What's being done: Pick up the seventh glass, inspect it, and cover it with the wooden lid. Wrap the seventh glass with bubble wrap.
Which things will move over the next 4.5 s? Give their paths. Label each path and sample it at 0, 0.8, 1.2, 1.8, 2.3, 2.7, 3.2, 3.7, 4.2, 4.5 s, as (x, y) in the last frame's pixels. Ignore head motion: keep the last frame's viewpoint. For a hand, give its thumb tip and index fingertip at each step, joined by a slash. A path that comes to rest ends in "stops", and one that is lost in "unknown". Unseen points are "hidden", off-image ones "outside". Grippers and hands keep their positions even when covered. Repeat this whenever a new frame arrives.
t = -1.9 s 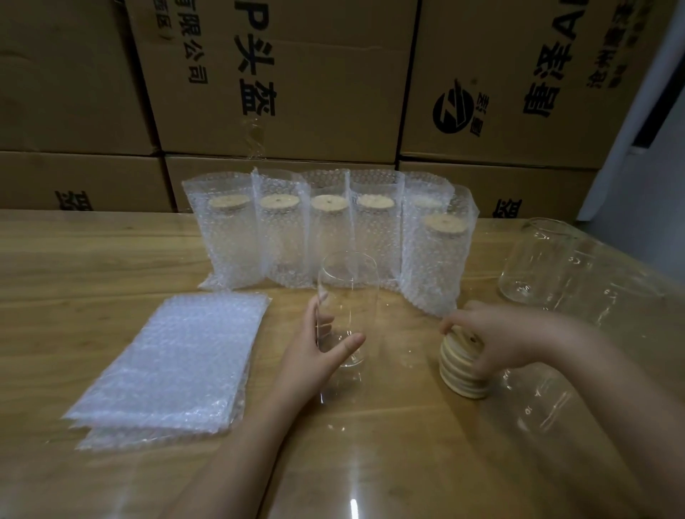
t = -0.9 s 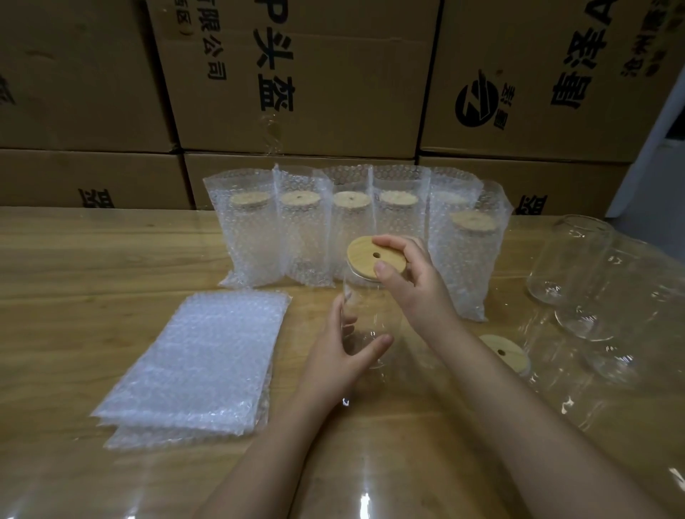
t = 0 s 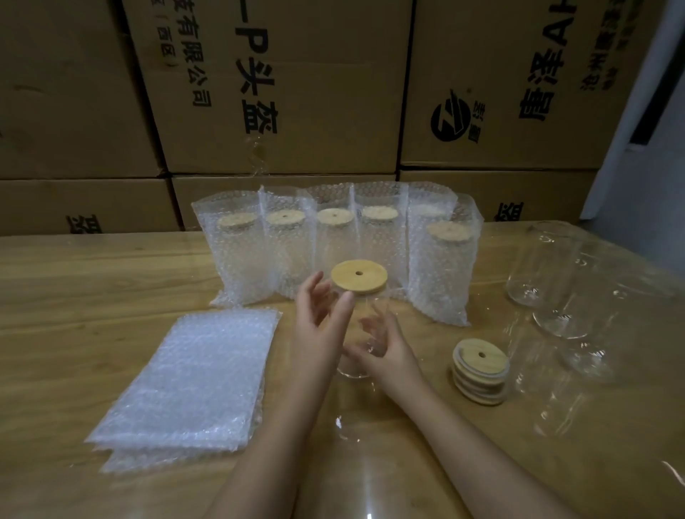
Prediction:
clear drinking glass: (358, 326) (362, 330) (359, 350) (355, 326) (356, 327) (353, 318) stops
bubble wrap pouch: (193, 378) (193, 378) (193, 378) (183, 372) (226, 373) (291, 239) (307, 212) (331, 276) (323, 270) (326, 263)
left hand: (355, 294)/(331, 271) (390, 280)/(389, 262) (382, 288)/(374, 263) (274, 368)/(255, 345) (230, 313)/(242, 316) (261, 232)/(277, 235) (234, 196)/(222, 167) (352, 233)/(335, 254) (360, 279)/(346, 270) (347, 240)/(347, 253)
right hand: (338, 347)/(362, 302) (337, 348)/(366, 304) (334, 355)/(357, 309) (338, 350)/(361, 303) (342, 347)/(373, 295) (343, 268)/(392, 199) (359, 219)/(359, 223) (341, 235)/(337, 259) (323, 266)/(330, 269) (307, 274)/(338, 276)

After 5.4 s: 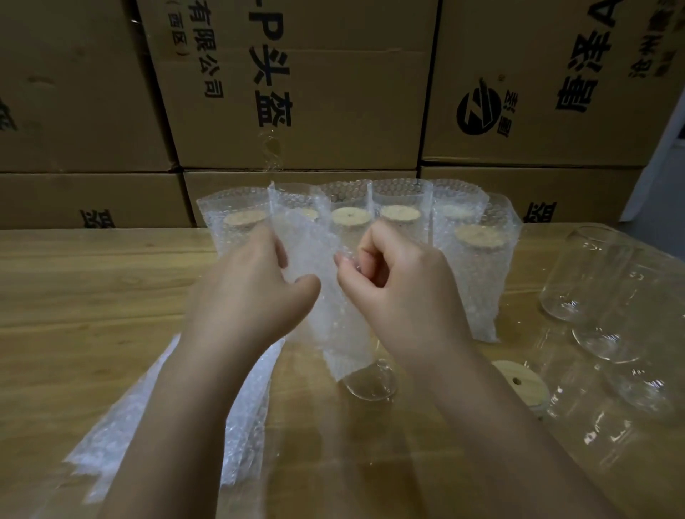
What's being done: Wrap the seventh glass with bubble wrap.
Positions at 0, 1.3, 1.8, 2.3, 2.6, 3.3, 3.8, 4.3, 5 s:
clear drinking glass: (374, 369) (374, 369) (374, 369) (374, 369) (374, 369) (380, 336) (399, 167) (366, 242) (376, 321)
round wooden lid: (371, 287) (371, 287) (371, 287) (371, 287) (371, 287) (387, 277) (512, 160) (422, 197) (386, 264)
bubble wrap pouch: (324, 289) (355, 227) (356, 252) (357, 275) (307, 288) (303, 284) (314, 291) (315, 297) (370, 333)
left hand: (310, 272)/(289, 263) (487, 267)/(464, 285) unknown

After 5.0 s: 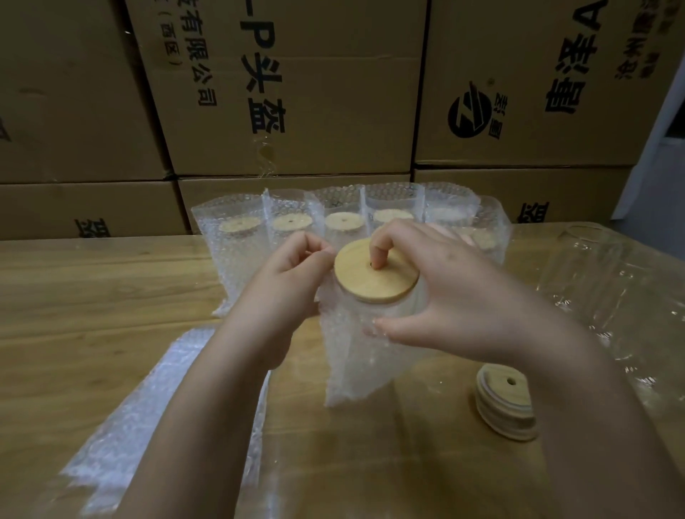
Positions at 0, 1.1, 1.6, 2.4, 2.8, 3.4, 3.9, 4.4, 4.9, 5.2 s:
clear drinking glass: (366, 326) (358, 339) (349, 354) (352, 359) (350, 353) (350, 354) (347, 352) (348, 350) (360, 341) (360, 332)
round wooden lid: (376, 270) (360, 284) (345, 294) (349, 302) (346, 293) (346, 298) (341, 294) (343, 296) (363, 281) (348, 271)
bubble wrap pouch: (364, 337) (357, 336) (347, 340) (350, 344) (349, 337) (349, 337) (348, 334) (348, 335) (354, 334) (358, 321)
left hand: (335, 254)/(337, 261) (325, 302)/(311, 330) (279, 261)/(279, 289) (316, 303)/(309, 298) (294, 273)/(299, 274) (320, 298)/(322, 279) (299, 281)/(299, 275) (336, 375)/(333, 312) (383, 352)/(377, 280) (369, 322)/(351, 283)
right hand: (366, 324)/(372, 273) (396, 258)/(393, 267) (405, 246)/(404, 256) (408, 262)/(397, 266) (411, 254)/(407, 262) (405, 268)/(406, 272) (401, 264)/(408, 267) (374, 334)/(376, 215) (348, 308)/(348, 263) (376, 263)/(379, 256)

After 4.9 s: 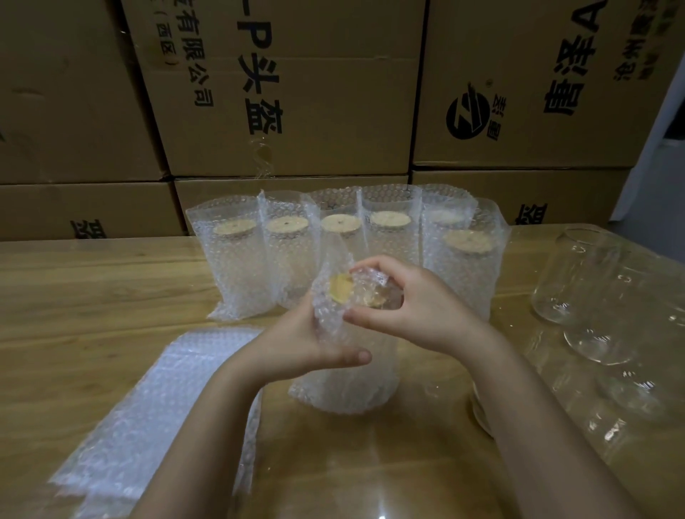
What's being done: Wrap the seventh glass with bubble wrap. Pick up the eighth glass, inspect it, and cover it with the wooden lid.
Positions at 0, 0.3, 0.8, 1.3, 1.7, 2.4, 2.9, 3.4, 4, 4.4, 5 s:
clear drinking glass: (353, 348) (357, 338) (369, 296) (401, 286) (409, 285) (406, 284) stops
round wooden lid: (356, 287) (341, 275) (356, 246) (391, 240) (401, 240) stops
bubble wrap pouch: (348, 340) (353, 327) (365, 283) (398, 277) stops
clear drinking glass: (653, 361) (653, 361) (653, 361) (653, 361) (653, 361) (653, 361) (653, 361) (653, 361) (650, 342) (359, 306) (342, 330)
left hand: (377, 358)/(372, 284) (363, 327)/(347, 286) (392, 287)/(343, 260) (421, 270)/(369, 233) (425, 279)/(367, 236) (408, 317)/(383, 293) (345, 354)/(346, 374) (320, 348)/(327, 370) (327, 350)/(332, 372) (300, 316)/(342, 319) (301, 318)/(314, 327)
right hand: (342, 313)/(343, 267) (372, 267)/(375, 260) (379, 354)/(394, 372) (363, 371)/(386, 392) (367, 371)/(387, 388) (373, 366)/(386, 386) (375, 363)/(388, 385) (513, 278)/(510, 284) (631, 308)/(619, 314) (425, 300)/(426, 293) (382, 348)/(397, 312)

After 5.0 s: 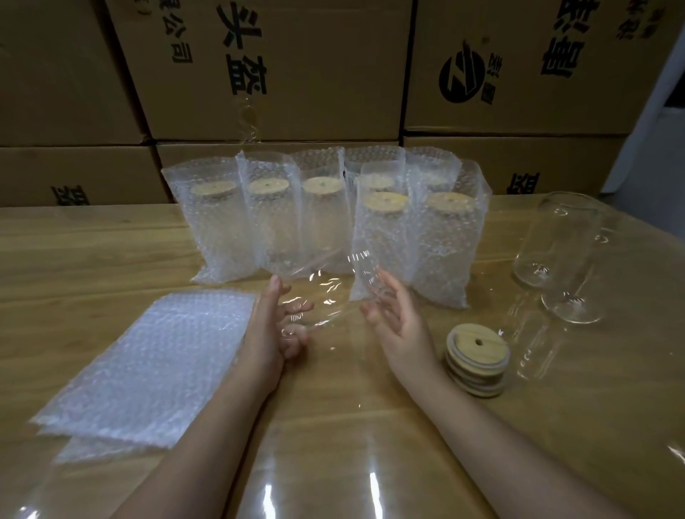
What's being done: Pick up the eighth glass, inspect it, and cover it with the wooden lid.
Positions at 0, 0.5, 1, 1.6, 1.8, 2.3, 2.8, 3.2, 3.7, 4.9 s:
clear drinking glass: (324, 292) (324, 286) (327, 302) (318, 297) (313, 297) (330, 310) (312, 286) (323, 304) (341, 312) (338, 320)
left hand: (278, 276)/(295, 287) (300, 290)/(277, 270) (304, 295)/(287, 273) (275, 285)/(284, 279) (270, 283)/(280, 278) (278, 284)/(292, 278) (268, 281)/(273, 274) (282, 285)/(284, 274) (295, 292)/(301, 273) (302, 298)/(300, 276)
right hand: (359, 307)/(374, 271) (364, 305)/(373, 274) (371, 298)/(388, 257) (369, 301)/(374, 265) (361, 305)/(355, 302) (388, 287)/(362, 277) (361, 306)/(369, 264) (363, 303)/(383, 255) (374, 309)/(381, 272) (374, 304)/(371, 289)

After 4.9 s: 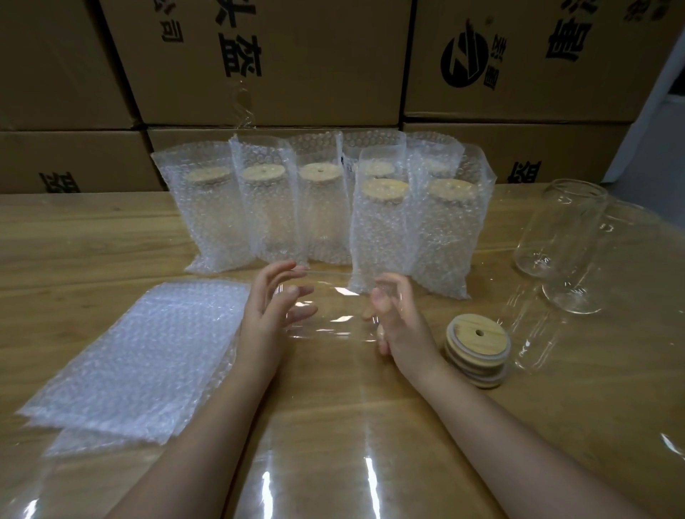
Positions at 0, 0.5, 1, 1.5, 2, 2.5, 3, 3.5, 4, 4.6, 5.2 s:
clear drinking glass: (335, 310) (341, 298) (364, 307) (371, 298) (335, 310) (351, 318) (364, 326) (348, 317) (360, 306) (350, 300) (343, 307)
round wooden lid: (478, 336) (478, 336) (478, 336) (478, 336) (478, 336) (478, 336) (478, 336) (478, 336) (478, 336) (478, 336) (442, 257)
left hand: (298, 288)/(297, 265) (289, 276)/(307, 278) (338, 312)/(338, 276) (369, 330)/(398, 295) (313, 277)/(325, 257) (322, 281)/(346, 261) (357, 305)/(328, 251) (367, 296)/(323, 246) (392, 339)/(329, 250) (383, 331)/(325, 260) (372, 321)/(321, 255)
right hand: (373, 293)/(370, 279) (360, 297)/(385, 255) (418, 272)/(401, 257) (400, 277)/(353, 273) (345, 311)/(341, 264) (362, 300)/(370, 248) (409, 271)/(365, 267) (364, 305)/(382, 251) (367, 292)/(335, 300) (383, 299)/(373, 301) (408, 291)/(419, 225)

